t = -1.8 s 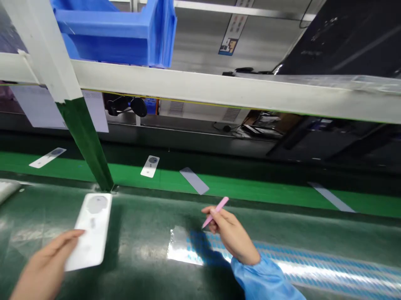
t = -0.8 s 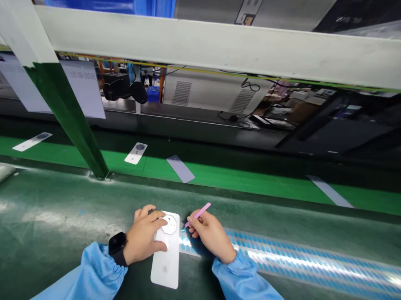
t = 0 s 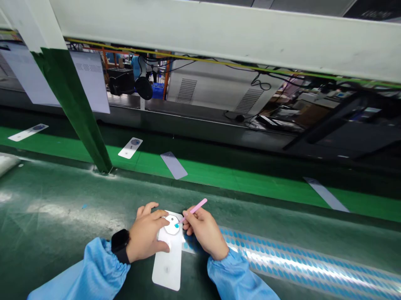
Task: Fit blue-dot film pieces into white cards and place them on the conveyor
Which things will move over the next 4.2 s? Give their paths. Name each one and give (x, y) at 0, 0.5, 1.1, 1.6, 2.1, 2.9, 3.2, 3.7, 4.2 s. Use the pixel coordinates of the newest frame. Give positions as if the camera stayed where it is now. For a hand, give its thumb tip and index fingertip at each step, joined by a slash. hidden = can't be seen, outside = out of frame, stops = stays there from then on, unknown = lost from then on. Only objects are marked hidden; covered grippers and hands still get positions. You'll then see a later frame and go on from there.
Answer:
pink tweezers: (193, 211) (192, 211) (191, 211) (192, 213) (191, 213) (176, 235) stops
right hand: (180, 209)/(183, 217) (180, 210)/(183, 217) (180, 211)/(181, 217) (180, 213)/(182, 219) (180, 212)/(182, 218) (185, 234)/(174, 233) (182, 236)/(174, 230) (181, 236)/(174, 231) (182, 236)/(173, 234)

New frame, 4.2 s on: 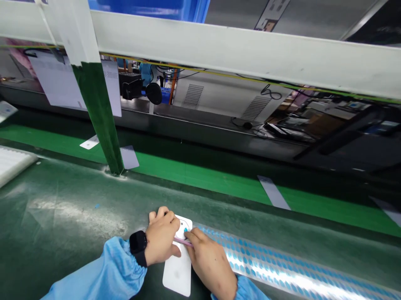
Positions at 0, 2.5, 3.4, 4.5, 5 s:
white card with round camera ring: (179, 255) (149, 158) stops
white card with round camera ring: hidden (89, 191) (173, 253) (172, 257) (172, 257)
pink tweezers: (185, 242) (230, 212) (210, 229) (196, 215) (195, 215)
blue-dot film piece: hidden hidden (195, 245) (181, 232) (181, 232)
left hand: (183, 260)/(176, 233) (77, 193)/(82, 191) (168, 249)/(170, 232) (173, 262)/(176, 235) (171, 260)/(175, 235)
right hand: (191, 242)/(182, 240) (223, 205)/(214, 208) (199, 229)/(201, 234) (184, 215)/(187, 222) (184, 215)/(185, 221)

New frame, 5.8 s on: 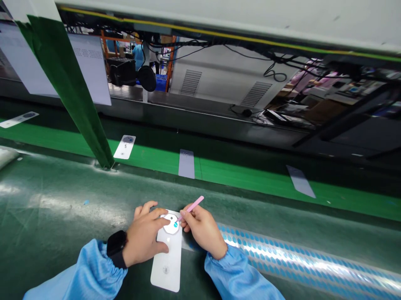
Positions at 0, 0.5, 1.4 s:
pink tweezers: (190, 209) (191, 211) (177, 236)
right hand: (180, 210)/(181, 216) (180, 211)/(180, 217) (186, 237)/(173, 232)

